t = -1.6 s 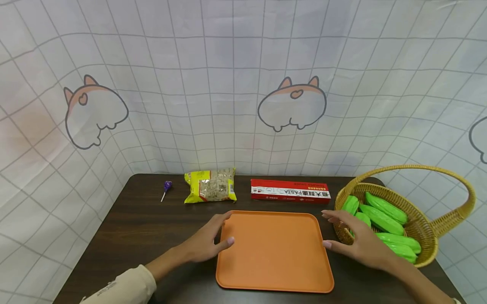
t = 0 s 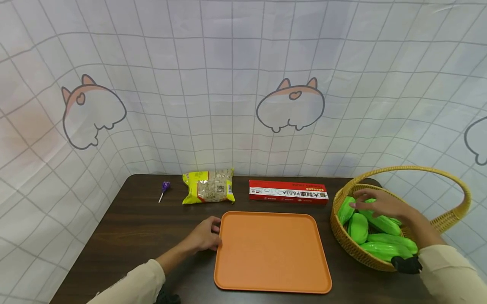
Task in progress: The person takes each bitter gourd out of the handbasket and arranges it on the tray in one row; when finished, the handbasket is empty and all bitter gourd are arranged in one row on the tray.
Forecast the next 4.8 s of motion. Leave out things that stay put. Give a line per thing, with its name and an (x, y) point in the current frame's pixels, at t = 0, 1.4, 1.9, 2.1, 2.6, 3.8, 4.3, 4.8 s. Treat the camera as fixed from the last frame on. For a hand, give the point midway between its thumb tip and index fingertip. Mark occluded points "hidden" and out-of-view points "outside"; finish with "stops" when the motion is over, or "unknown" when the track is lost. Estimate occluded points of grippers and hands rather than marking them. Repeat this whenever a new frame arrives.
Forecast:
green bitter gourd: (345, 210) (346, 211) (346, 210) (346, 209) (346, 209) (355, 208) (360, 221) (345, 236)
right hand: (348, 198) (341, 199) (340, 199) (340, 199) (339, 199) (353, 188) (354, 199) (335, 215)

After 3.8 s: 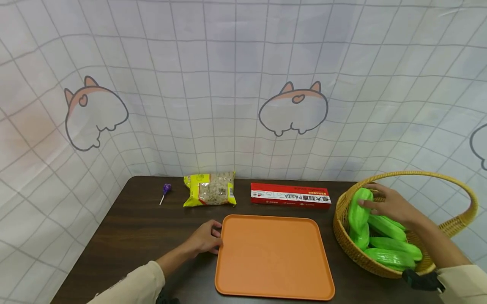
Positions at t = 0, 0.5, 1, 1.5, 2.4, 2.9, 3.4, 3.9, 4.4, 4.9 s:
green bitter gourd: (359, 213) (365, 227) (350, 244) (318, 244) (280, 242) (268, 238) (255, 236) (245, 237) (240, 234) (235, 232)
right hand: (356, 192) (357, 204) (338, 220) (308, 221) (273, 220) (261, 217) (251, 216) (242, 218) (239, 216) (235, 215)

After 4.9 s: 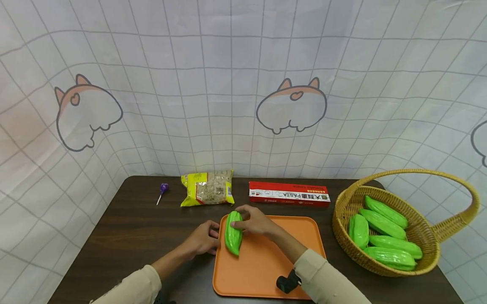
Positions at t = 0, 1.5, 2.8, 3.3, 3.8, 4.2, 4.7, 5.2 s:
right hand: (233, 215) (236, 214) (259, 211) (277, 214) (303, 216) (330, 211) (350, 207) (358, 199)

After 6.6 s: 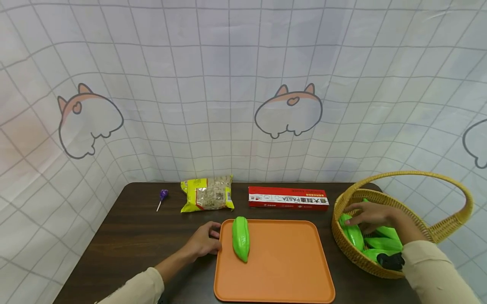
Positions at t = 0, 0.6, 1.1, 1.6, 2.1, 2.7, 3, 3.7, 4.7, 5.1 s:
green bitter gourd: (352, 231) (352, 232) (353, 228) (359, 225) (361, 223) (368, 223) (371, 223) (376, 229) (348, 249) (333, 248)
right hand: (341, 215) (337, 215) (340, 211) (345, 209) (345, 205) (353, 203) (356, 203) (363, 206) (334, 223) (319, 223)

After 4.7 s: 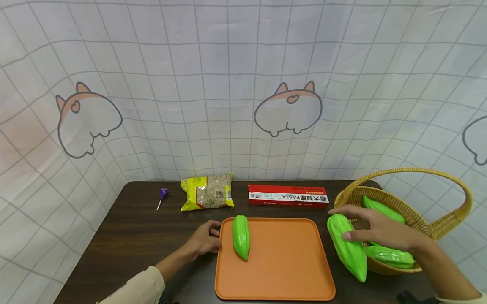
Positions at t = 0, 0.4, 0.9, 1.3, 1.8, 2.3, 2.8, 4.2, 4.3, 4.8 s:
green bitter gourd: (348, 247) (333, 246) (317, 245) (306, 241) (292, 236) (279, 236) (270, 235) (256, 235) stops
right hand: (334, 221) (319, 221) (303, 222) (293, 220) (282, 216) (271, 217) (264, 216) (254, 219) stops

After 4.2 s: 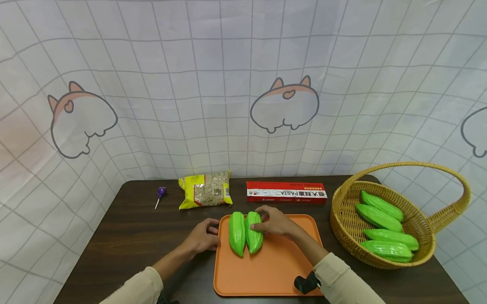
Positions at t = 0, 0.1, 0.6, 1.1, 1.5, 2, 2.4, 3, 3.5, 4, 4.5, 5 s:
right hand: (252, 216) (252, 216) (250, 216) (250, 214) (257, 211) (274, 207) (290, 209) (323, 215) (353, 207) (355, 193) (360, 188) (362, 194)

